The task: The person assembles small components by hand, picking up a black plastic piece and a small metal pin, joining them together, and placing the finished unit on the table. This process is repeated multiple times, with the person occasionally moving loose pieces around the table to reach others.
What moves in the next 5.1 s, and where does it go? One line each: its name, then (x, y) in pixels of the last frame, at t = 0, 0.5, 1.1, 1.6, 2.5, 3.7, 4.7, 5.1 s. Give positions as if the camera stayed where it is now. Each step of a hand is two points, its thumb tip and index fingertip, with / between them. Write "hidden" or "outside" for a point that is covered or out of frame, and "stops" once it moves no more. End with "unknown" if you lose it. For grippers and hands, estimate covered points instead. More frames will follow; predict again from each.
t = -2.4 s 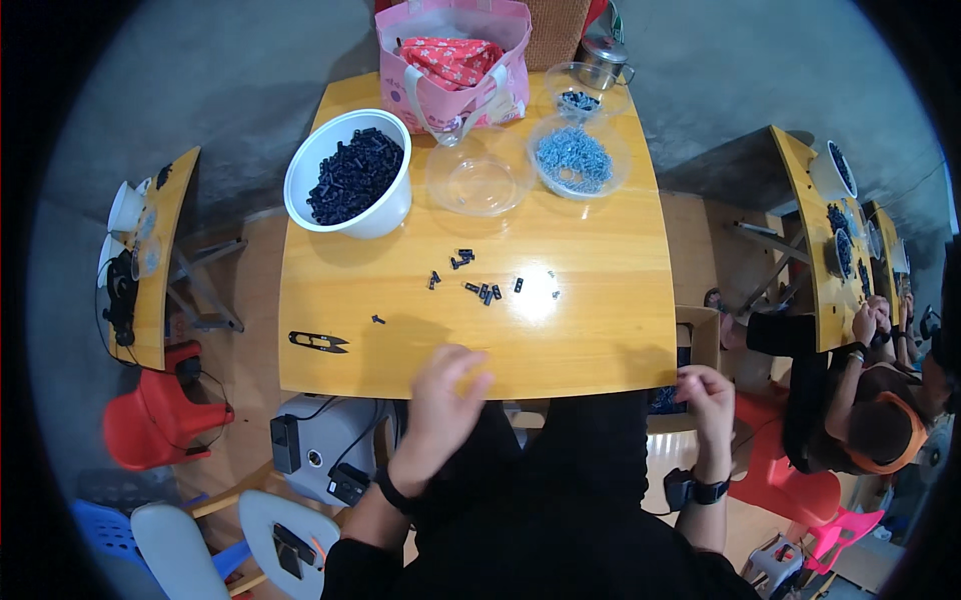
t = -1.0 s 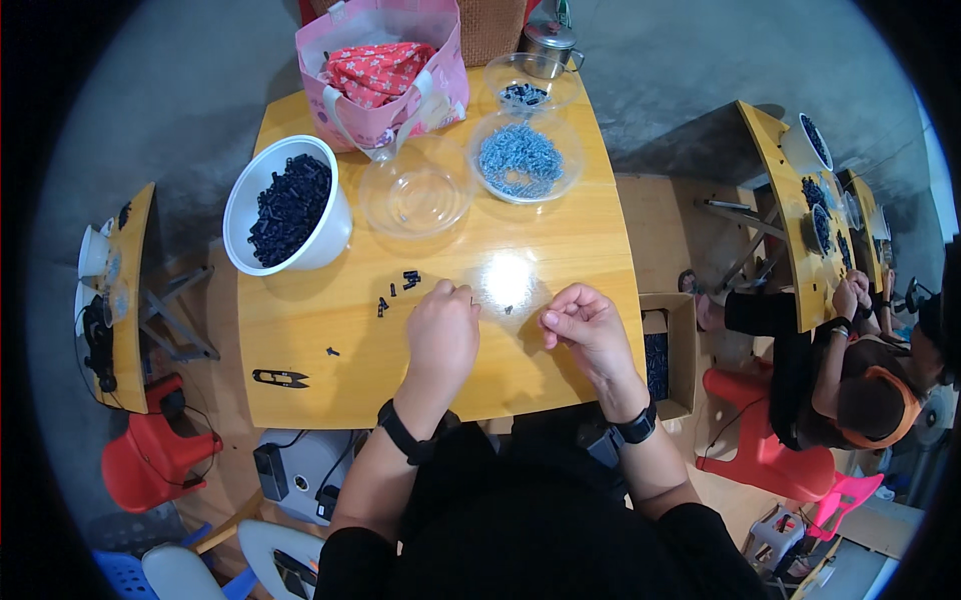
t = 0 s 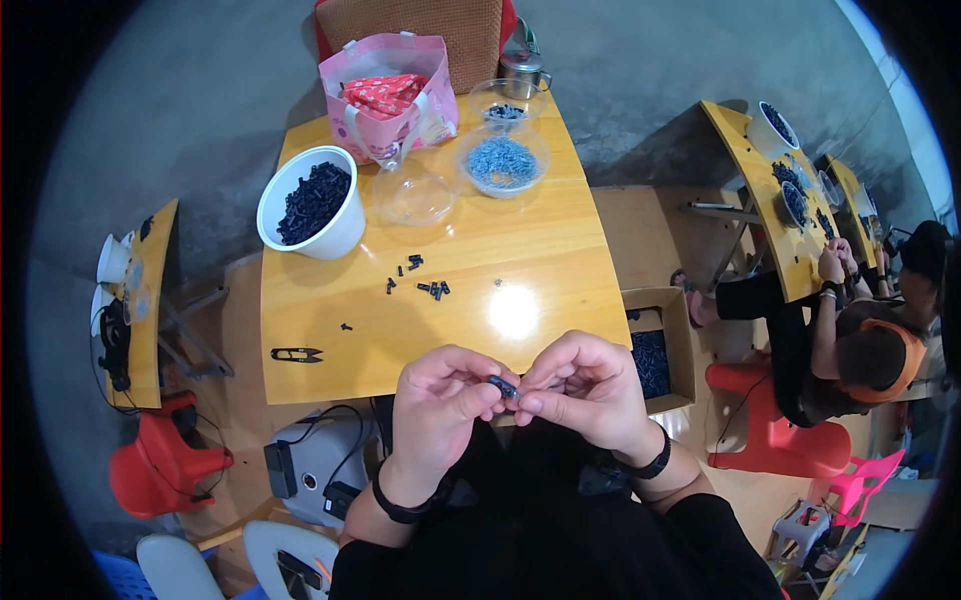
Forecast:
black plastic sleeve: (502, 385) (443, 396) (396, 370) (376, 354) (441, 387) (560, 347) hidden hidden
black plastic plunger: (392, 282) (392, 282) (392, 282) (405, 306) (452, 388) hidden hidden hidden
small metal spring pin: (518, 397) (455, 402) hidden hidden hidden hidden hidden hidden
small metal spring pin: (497, 280) (497, 280) (497, 280) (497, 280) (497, 280) (497, 280) (495, 288) (500, 334)
left hand: (488, 392)/(489, 371) (444, 402)/(444, 386) (391, 374)/(391, 364) (375, 365)/(380, 352) (453, 405)/(444, 388) (444, 366)/(436, 348) (413, 309)/(411, 298) (490, 355)/(496, 338)
right hand: (529, 405)/(533, 384) (463, 409)/(464, 396) (447, 301)/(450, 294) (402, 286)/(408, 287) (464, 387)/(467, 380) (576, 344)/(558, 345) (507, 296)/(507, 290) (508, 353)/(513, 343)

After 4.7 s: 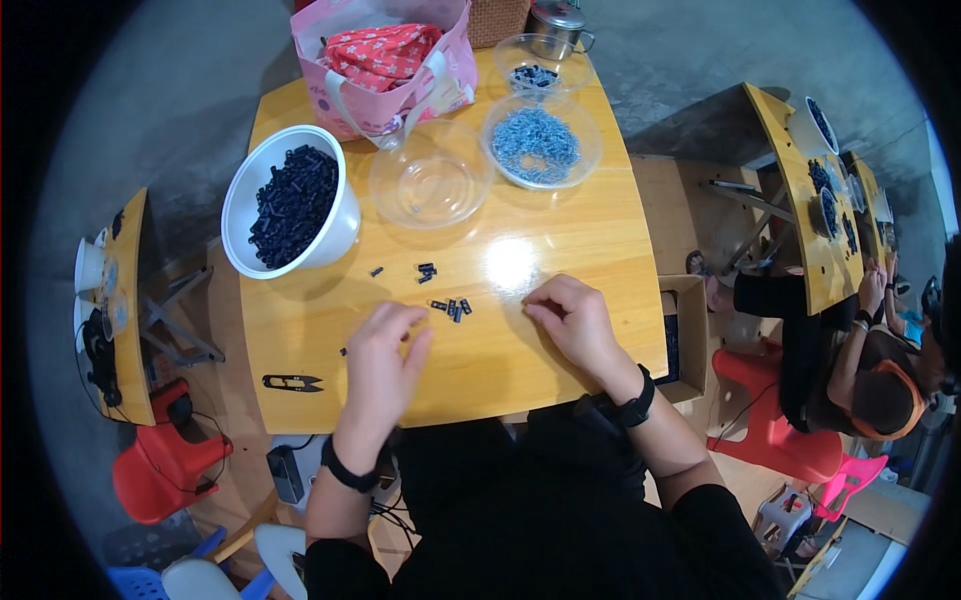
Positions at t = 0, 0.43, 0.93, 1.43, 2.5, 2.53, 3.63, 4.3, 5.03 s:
black plastic sleeve: (438, 304) (438, 304) (438, 304) (438, 304) (432, 310) (429, 312) (430, 448) (380, 413) (483, 490)
black plastic plunger: (443, 325) (443, 325) (443, 325) (443, 325) (443, 325) (443, 325) (443, 325) (462, 385) (502, 500)
small metal spring pin: (524, 306) (554, 415) (576, 463) (569, 465) hidden hidden (427, 460) hidden hidden
left hand: (427, 333)/(424, 321) (532, 417)/(541, 402) (556, 443)/(557, 436) (543, 439)/(544, 444) (434, 314)/(433, 303) (430, 315)/(429, 305) (431, 442)/(427, 434) (384, 413)/(384, 402) (482, 482)/(483, 460)
right hand: (534, 308)/(534, 301) (553, 415)/(558, 401) (568, 451)/(571, 444) (565, 454)/(569, 441) (537, 348)/(536, 342) (534, 348)/(533, 341) (445, 446)/(444, 425) (458, 332)/(454, 327) (537, 485)/(527, 479)

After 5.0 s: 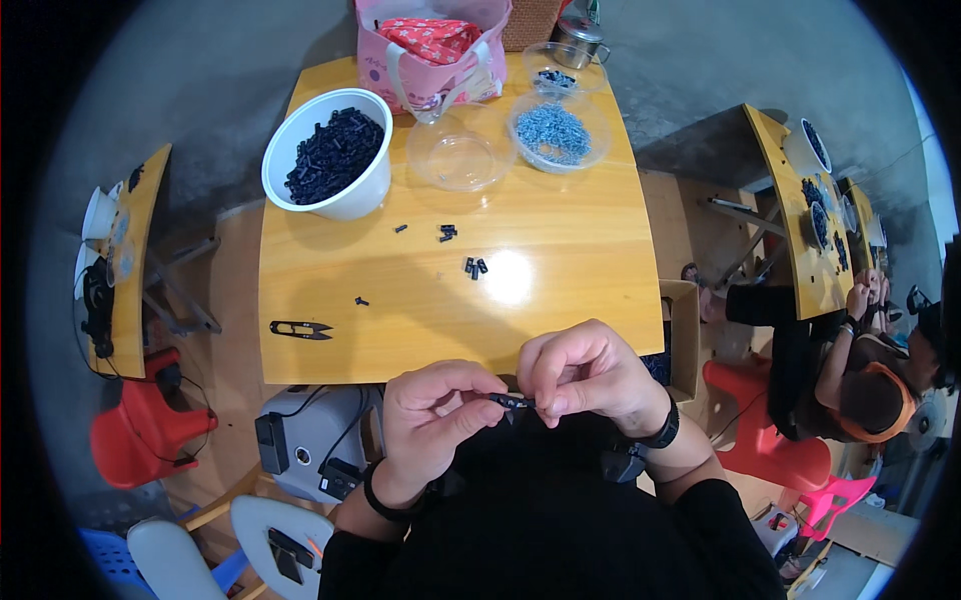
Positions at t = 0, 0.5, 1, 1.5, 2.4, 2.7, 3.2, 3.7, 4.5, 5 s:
black plastic sleeve: (503, 400) (586, 415) (582, 396) (568, 390) hidden hidden hidden hidden hidden hidden
black plastic sleeve: (447, 228) (447, 228) (447, 228) (447, 228) (447, 228) (447, 228) (447, 228) (448, 263) (451, 318) (477, 348)
black plastic plunger: (524, 403) (586, 415) (576, 391) hidden hidden hidden hidden hidden hidden hidden
small metal spring pin: (438, 274) (438, 274) (438, 274) (438, 274) (438, 274) (457, 294) (488, 325) (518, 309) (539, 318) (507, 359)
left hand: (497, 407)/(498, 386) (544, 421)/(540, 398) (545, 403)/(540, 384) (541, 394)/(542, 376) (440, 304)/(430, 289) (440, 282)/(436, 275) (490, 313)/(486, 298) (438, 235)/(440, 230) (452, 323)/(450, 314) (467, 351)/(474, 334)
right hand: (552, 406)/(542, 401) (599, 423)/(589, 416) (590, 385)/(569, 383) (571, 380)/(531, 382) (706, 333)/(696, 327) (691, 317)/(696, 309) (502, 325)/(502, 313) (527, 309)/(532, 306) (549, 325)/(547, 320) (517, 365)/(515, 356)

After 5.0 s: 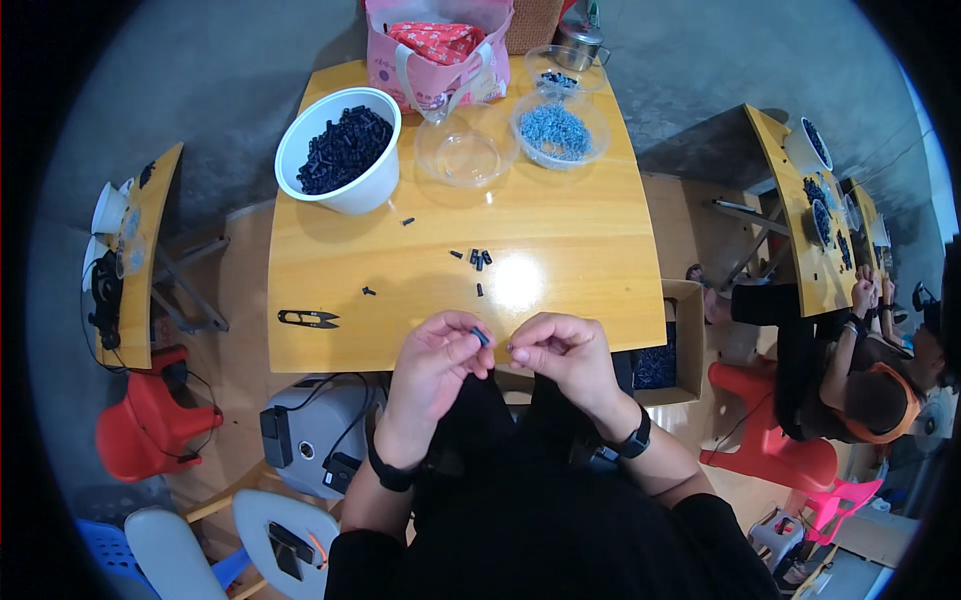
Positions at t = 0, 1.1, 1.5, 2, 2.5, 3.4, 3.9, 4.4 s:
black plastic sleeve: (479, 334) (471, 359) (442, 342) (501, 383) (547, 401) hidden hidden hidden
black plastic plunger: (479, 289) (479, 289) (469, 288) (505, 355) (586, 390) hidden hidden hidden
left hand: (469, 338)/(476, 322) (459, 360)/(464, 350) (433, 350)/(440, 333) (497, 398)/(489, 374) (536, 412)/(540, 389) (594, 406)/(599, 386) (489, 315)/(484, 285) (445, 337)/(442, 324)
right hand: (518, 352)/(516, 344) (485, 352)/(496, 338) (489, 299)/(496, 295) (533, 372)/(536, 363) (566, 416)/(574, 385) (599, 418)/(568, 383) (689, 338)/(696, 329) (659, 232)/(655, 222)

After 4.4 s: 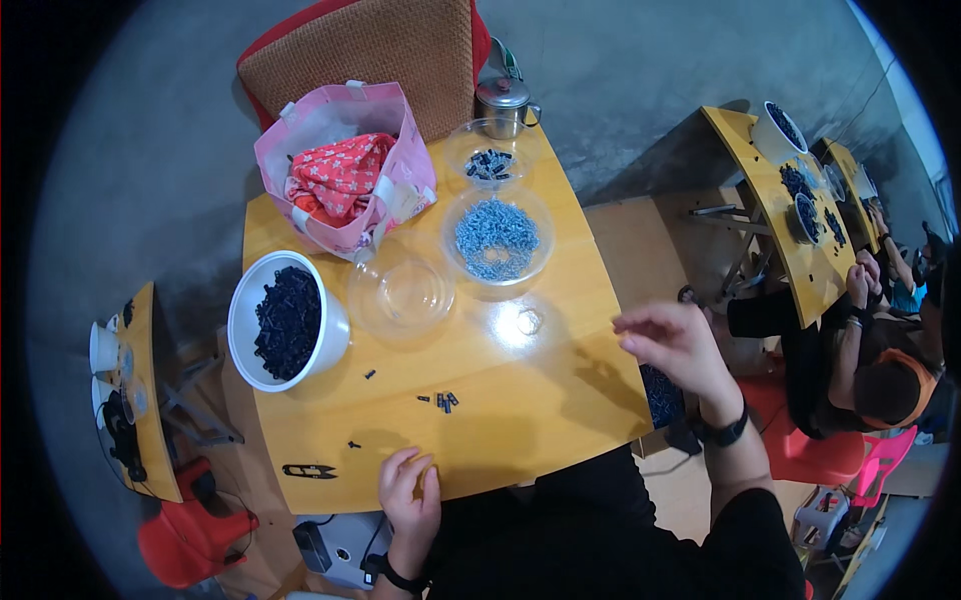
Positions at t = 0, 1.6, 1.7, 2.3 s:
handful of black plastic pieces: hidden (302, 321) (302, 320) (327, 422)
left hand: (433, 471)/(427, 460) (317, 354)/(306, 321) (315, 352)/(306, 322) (319, 382)/(331, 381)
right hand: (622, 341)/(618, 325) (600, 342)/(595, 333) stops

